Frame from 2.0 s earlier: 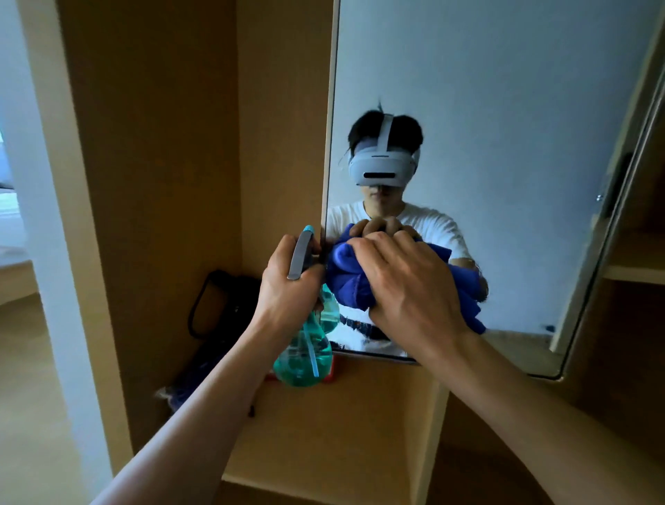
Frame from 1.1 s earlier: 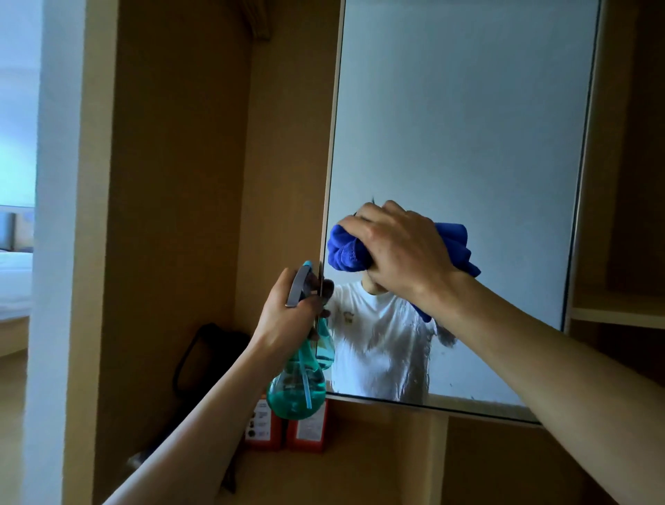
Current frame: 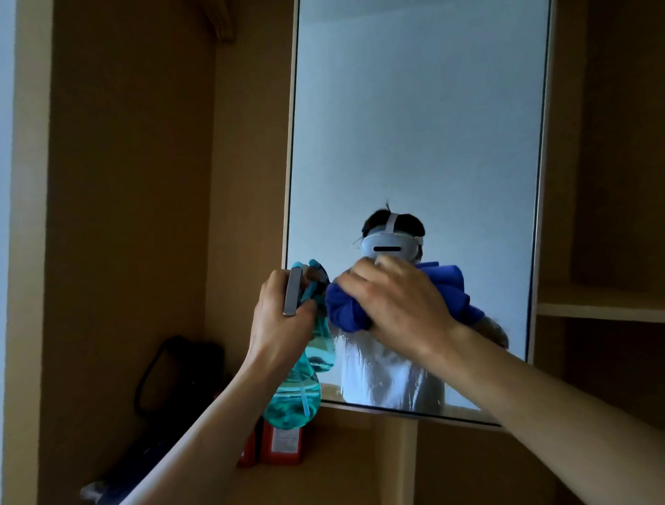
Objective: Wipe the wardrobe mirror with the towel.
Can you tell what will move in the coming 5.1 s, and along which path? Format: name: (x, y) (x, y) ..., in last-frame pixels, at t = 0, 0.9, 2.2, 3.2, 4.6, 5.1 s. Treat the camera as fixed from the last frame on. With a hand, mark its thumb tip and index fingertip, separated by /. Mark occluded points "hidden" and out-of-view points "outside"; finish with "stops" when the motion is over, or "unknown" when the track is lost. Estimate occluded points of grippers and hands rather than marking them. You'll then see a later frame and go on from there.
teal spray bottle: (294, 380) (318, 392) (423, 424) (444, 426) (302, 400) (282, 399)
blue towel: (400, 300) (447, 331) (520, 274) (540, 303) (496, 322) (335, 325)
left hand: (314, 303)/(310, 283) (334, 312)/(329, 298) (443, 343)/(445, 319) (463, 345)/(462, 321) (321, 323)/(311, 300) (304, 318)/(295, 304)
right hand: (374, 299)/(344, 286) (423, 329)/(390, 308) (489, 259)/(470, 231) (513, 290)/(498, 263) (506, 300)/(516, 270) (336, 310)/(343, 273)

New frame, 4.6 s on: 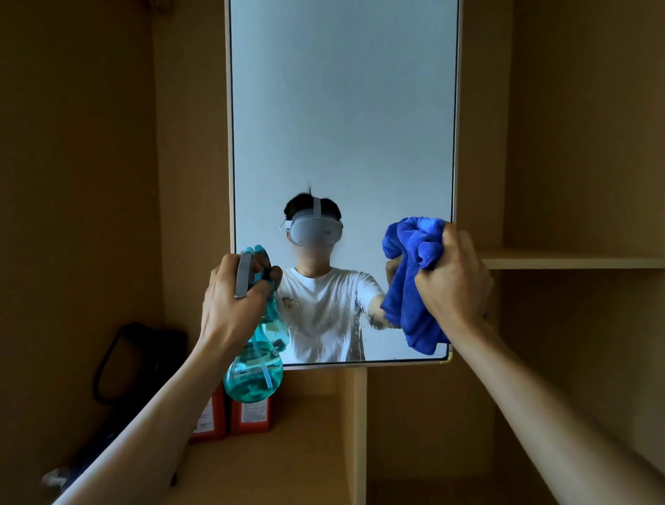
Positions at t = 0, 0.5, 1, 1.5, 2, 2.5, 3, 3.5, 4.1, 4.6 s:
teal spray bottle: (256, 354) (237, 356) (249, 362) (236, 358) (220, 366) (213, 391) (212, 401) (211, 407) (221, 420) (245, 412)
blue towel: (424, 276) (286, 289) (414, 267) (399, 269) (278, 286) (279, 302) (283, 318) (289, 342) (297, 355) (354, 269)
left hand: (269, 285)/(261, 267) (254, 283)/(246, 271) (255, 289)/(248, 268) (234, 288)/(228, 272) (231, 293)/(227, 279) (224, 324)/(225, 305) (218, 338)/(222, 321) (219, 339)/(222, 326) (225, 348)/(227, 335) (246, 338)/(239, 328)
right hand: (431, 256)/(439, 230) (286, 276)/(290, 242) (417, 248)/(428, 220) (394, 254)/(415, 230) (274, 274)/(264, 244) (258, 296)/(242, 268) (266, 317)/(244, 293) (271, 336)/(248, 319) (271, 357)/(252, 344) (332, 272)/(313, 249)

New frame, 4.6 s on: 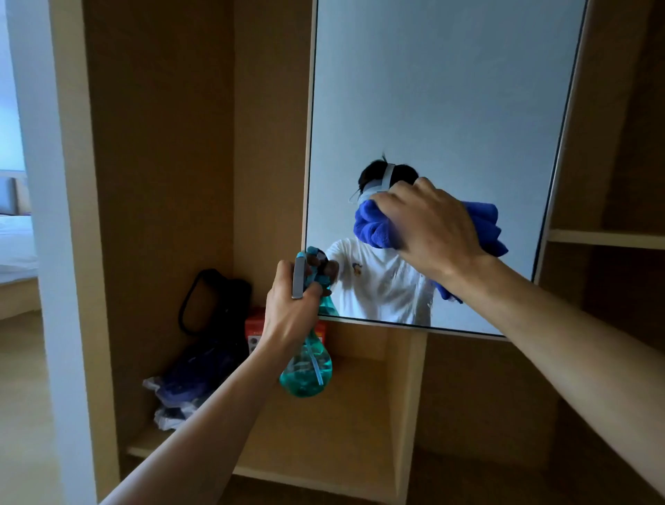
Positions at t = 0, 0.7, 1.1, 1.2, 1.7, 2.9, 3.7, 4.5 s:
teal spray bottle: (309, 354) (323, 376) (328, 373) (327, 377) (335, 382) (336, 379) (315, 376) (297, 370)
blue towel: (428, 229) (427, 313) (456, 261) (456, 288) (484, 291) (542, 312) (515, 319) (361, 308)
left hand: (313, 288)/(307, 277) (334, 309)/(327, 289) (339, 307)/(329, 288) (339, 309)/(329, 291) (344, 313)/(335, 295) (350, 314)/(337, 296) (325, 310)/(319, 291) (299, 306)/(298, 297)
right hand: (403, 231)/(386, 206) (402, 300)/(381, 286) (425, 262)/(403, 237) (426, 287)/(401, 262) (459, 286)/(433, 261) (507, 310)/(491, 283) (522, 308)/(520, 291) (345, 304)/(362, 274)

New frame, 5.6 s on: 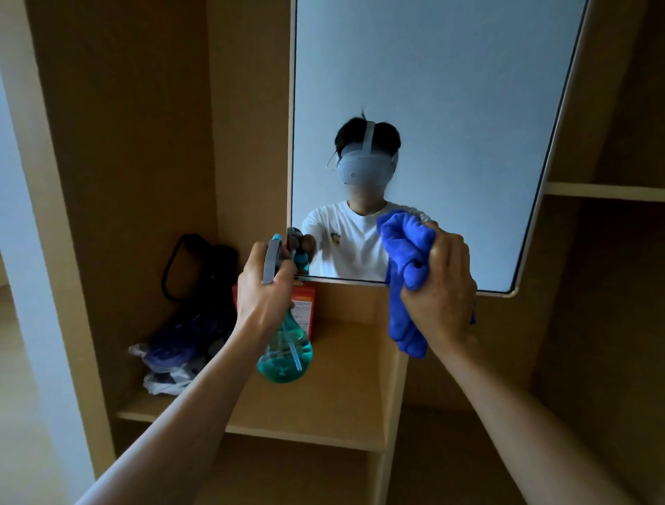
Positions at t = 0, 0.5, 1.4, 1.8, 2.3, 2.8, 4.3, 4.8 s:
teal spray bottle: (286, 335) (297, 338) (272, 334) (272, 333) (281, 135) outside outside outside
blue towel: (414, 276) (504, 279) (300, 263) (331, 266) (342, 64) outside outside outside
left hand: (287, 264)/(286, 261) (291, 265)/(289, 261) (274, 259)/(285, 251) (287, 251)/(286, 252) (291, 62)/(279, 60) outside outside outside
right hand: (406, 254)/(418, 239) (513, 268)/(531, 249) (290, 255)/(311, 232) (317, 247)/(329, 216) (329, 42)/(338, 6) outside outside outside

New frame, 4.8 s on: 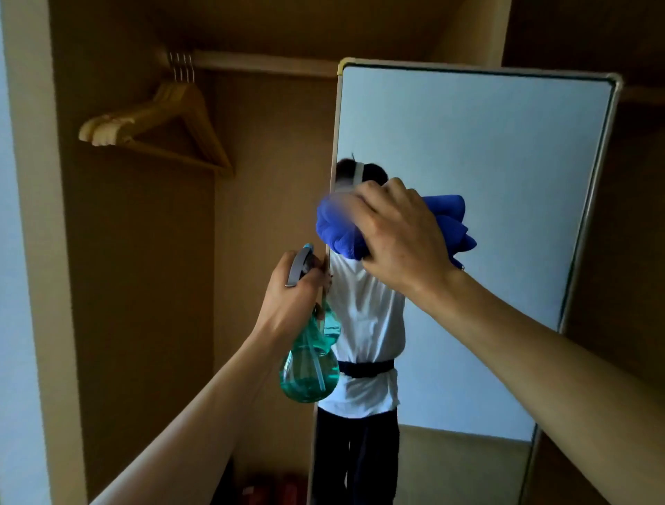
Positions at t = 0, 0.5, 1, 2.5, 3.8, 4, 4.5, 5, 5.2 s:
teal spray bottle: (310, 352) (299, 425) outside outside (334, 425) (343, 382) (368, 272) (367, 248) (366, 261)
blue towel: (393, 227) (375, 320) (362, 431) outside (422, 340) (449, 281) (488, 160) (512, 93) (508, 102)
left hand: (318, 274)/(320, 267) (311, 356)/(315, 343) (306, 445)/(310, 428) outside (338, 339)/(329, 330) (357, 291)/(339, 284) (398, 183)/(364, 174) (384, 155)/(362, 149) (379, 173)/(357, 166)
right hand: (365, 231)/(343, 196) (353, 330)/(332, 294) (340, 427)/(323, 397) outside (405, 342)/(384, 309) (428, 281)/(408, 252) (452, 170)/(438, 120) (480, 92)/(458, 50) (474, 107)/(456, 52)

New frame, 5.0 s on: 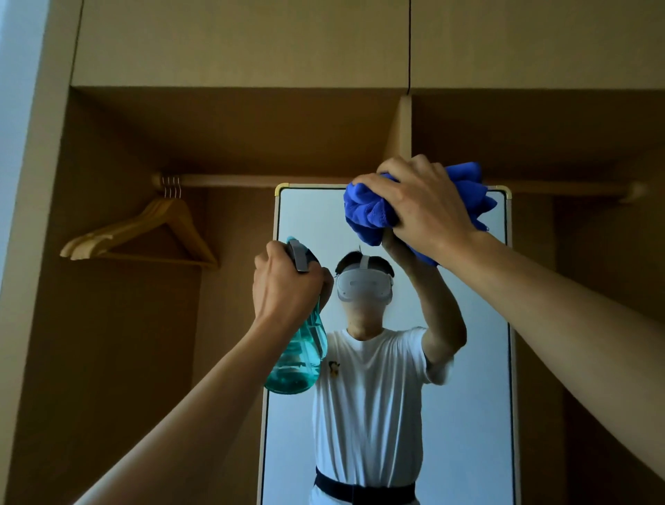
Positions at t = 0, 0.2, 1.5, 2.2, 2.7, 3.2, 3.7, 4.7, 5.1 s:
teal spray bottle: (300, 346) (298, 360) outside outside outside outside outside outside outside
blue towel: (416, 206) (414, 213) (409, 450) outside outside outside outside outside (513, 478)
left hand: (311, 260)/(294, 255) (309, 276)/(290, 269) (337, 483)/(328, 453) outside outside outside outside outside (443, 496)/(435, 462)
right hand: (391, 206)/(364, 177) (389, 217)/(363, 179) (383, 461)/(358, 416) outside outside outside outside outside (504, 482)/(454, 425)

